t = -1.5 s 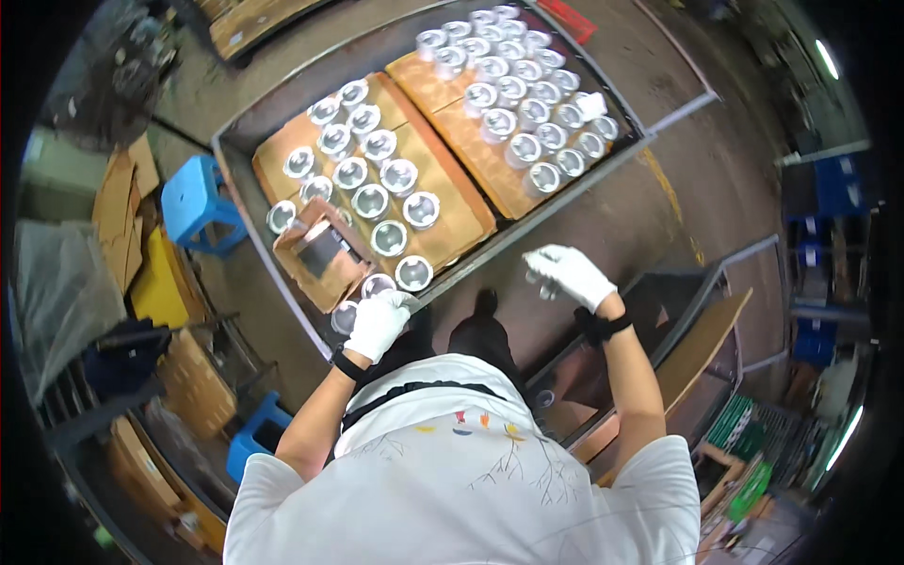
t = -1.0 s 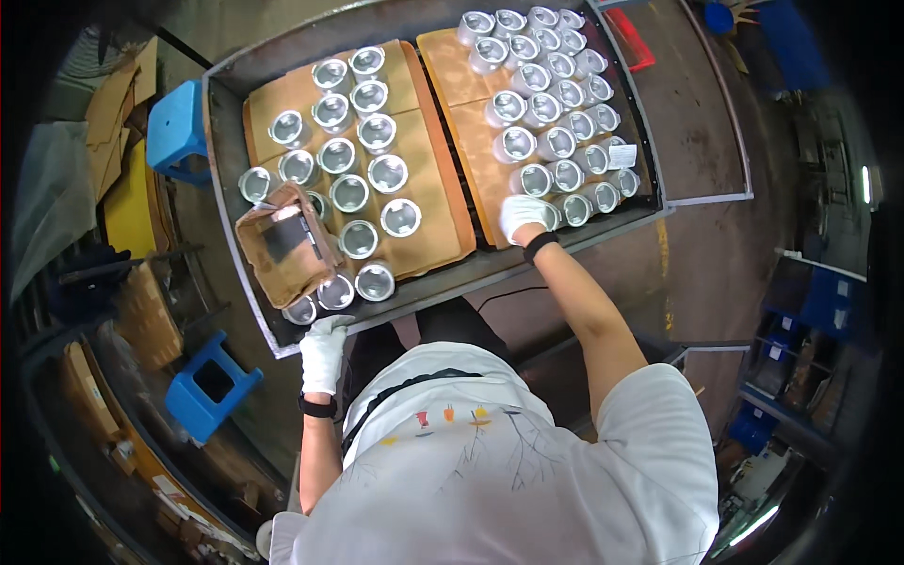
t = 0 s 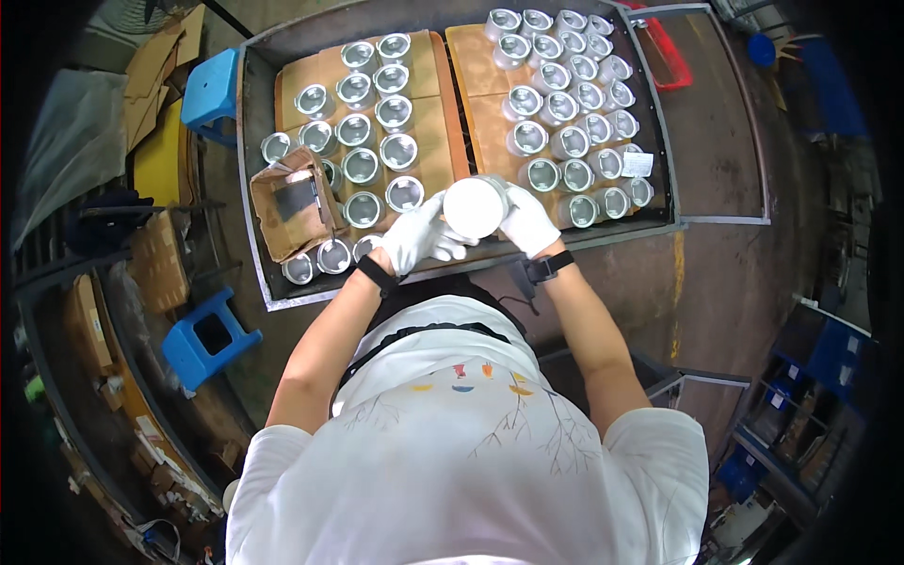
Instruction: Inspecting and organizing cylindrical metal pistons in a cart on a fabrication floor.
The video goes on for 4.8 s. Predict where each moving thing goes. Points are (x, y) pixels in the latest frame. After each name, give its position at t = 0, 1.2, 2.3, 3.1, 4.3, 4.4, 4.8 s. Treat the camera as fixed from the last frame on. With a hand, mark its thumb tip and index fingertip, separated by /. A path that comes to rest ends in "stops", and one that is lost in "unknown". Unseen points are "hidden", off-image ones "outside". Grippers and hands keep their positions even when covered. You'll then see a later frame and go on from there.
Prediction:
silver metal piston: (475, 206) (431, 200) (408, 221) (450, 216) hidden hidden hidden
silver metal piston: (540, 175) (540, 175) (540, 175) (540, 175) (507, 189) (504, 186) (495, 178)
left hand: (443, 196)/(466, 208) (411, 182)/(440, 180) (392, 184)/(432, 186) (388, 232)/(409, 234) (451, 197)/(468, 199) (466, 184)/(485, 187) (483, 155)/(506, 158)
right hand: (495, 196)/(482, 189) (456, 204)/(458, 191) (506, 181)/(490, 212) (459, 213)/(461, 220) (531, 178)/(531, 182) (534, 173)/(536, 176) (522, 161)/(510, 161)

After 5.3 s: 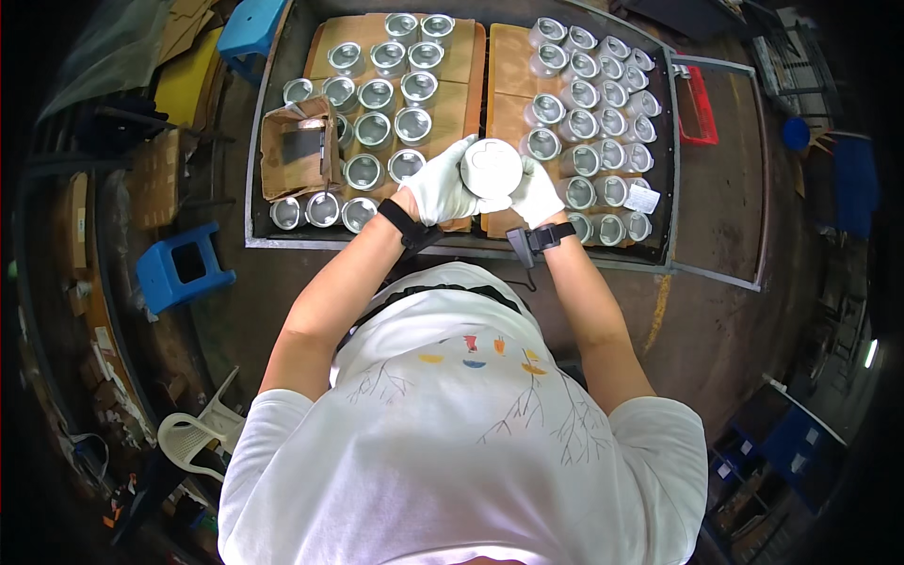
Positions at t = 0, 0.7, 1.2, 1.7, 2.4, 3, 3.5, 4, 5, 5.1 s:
silver metal piston: (492, 169) (488, 160) (497, 182) (479, 171) (471, 151) (450, 162) stops
silver metal piston: (541, 144) (541, 144) (541, 144) (541, 144) (541, 144) (541, 144) (539, 143) (523, 166) (488, 162) (488, 162)
left hand: (474, 138)/(503, 149) (462, 137)/(484, 142) (479, 152)/(494, 152) (457, 136)/(485, 147) (402, 195)/(429, 200) (363, 211)/(390, 210) (382, 204)/(406, 208) (413, 196)/(435, 203) (462, 141)/(490, 144) (463, 141)/(489, 143)
right hand: (512, 156)/(494, 147) (508, 172)/(509, 161) (516, 163)/(502, 140) (553, 137)/(539, 157) (474, 139)/(476, 140) (462, 154)/(466, 157) (534, 157)/(539, 149) (535, 158)/(527, 158) (512, 178)/(510, 171) (511, 178)/(511, 170)

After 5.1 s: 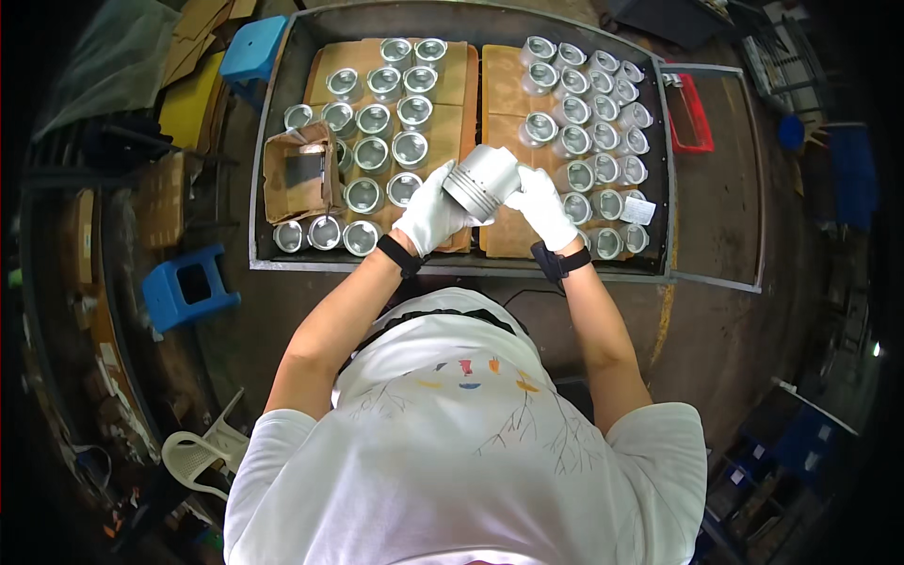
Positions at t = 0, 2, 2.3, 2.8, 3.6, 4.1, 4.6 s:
silver metal piston: (480, 181) (468, 142) (454, 151) stops
silver metal piston: (538, 129) (538, 129) (538, 129) (538, 129) (517, 178) (515, 190) (508, 190)
left hand: (456, 161)/(482, 163) (409, 195)/(439, 198) (380, 219)/(407, 218) (401, 221)/(424, 221) (489, 165)/(523, 188) (487, 171)/(520, 178) (486, 167)/(510, 172)
right hand: (505, 196)/(505, 188) (475, 151)/(477, 154) (462, 157)/(466, 160) (538, 143)/(541, 139) (529, 168)/(514, 168) (533, 197)/(522, 182) (526, 198)/(530, 197)

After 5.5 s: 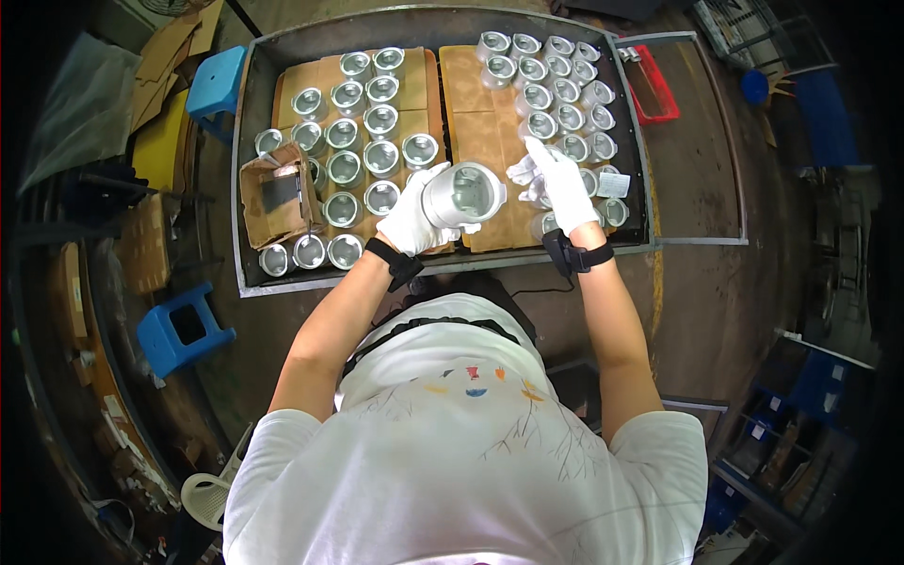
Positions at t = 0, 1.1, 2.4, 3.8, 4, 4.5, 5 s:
silver metal piston: (463, 195) (443, 110) (424, 114) stops
silver metal piston: (497, 71) (497, 71) (485, 102) (509, 163) (502, 161) (506, 169) (502, 162)
left hand: (444, 164)/(473, 173) (432, 193)/(421, 182) (435, 221)/(436, 216) (481, 147)/(501, 149) (475, 143)/(507, 150) (482, 149)/(505, 152) (484, 164)/(486, 146)
right hand: (531, 140)/(519, 164) (456, 114)/(454, 115) (495, 106)/(495, 107) (523, 169)/(523, 163) (522, 168)/(528, 167) (530, 122)/(522, 143) (513, 160)/(507, 184)

